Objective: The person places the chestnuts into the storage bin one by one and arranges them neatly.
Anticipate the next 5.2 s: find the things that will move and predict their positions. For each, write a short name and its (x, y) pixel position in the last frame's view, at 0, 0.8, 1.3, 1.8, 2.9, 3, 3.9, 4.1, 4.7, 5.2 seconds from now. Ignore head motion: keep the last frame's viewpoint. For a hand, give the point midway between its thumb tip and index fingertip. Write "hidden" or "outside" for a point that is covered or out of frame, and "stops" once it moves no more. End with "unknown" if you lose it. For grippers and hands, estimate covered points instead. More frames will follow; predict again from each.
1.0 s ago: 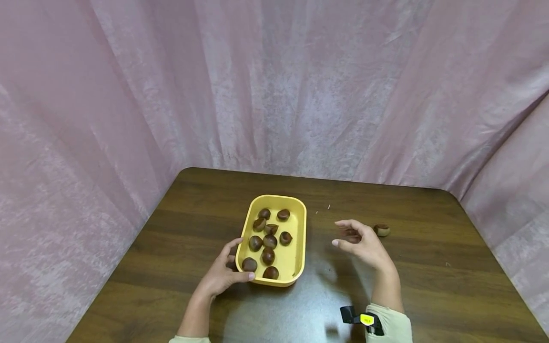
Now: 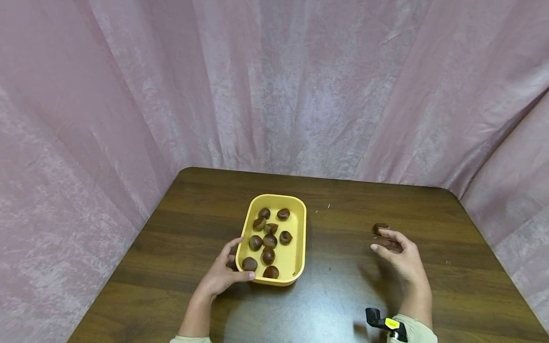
brown chestnut: (381, 229) (381, 229) (381, 229) (382, 229) (382, 231) (380, 229) (349, 221) (341, 223) (321, 226) (306, 225)
right hand: (372, 238) (390, 226) (385, 222) (378, 226) (378, 229) (376, 228) (345, 221) (336, 223) (317, 229) (303, 228)

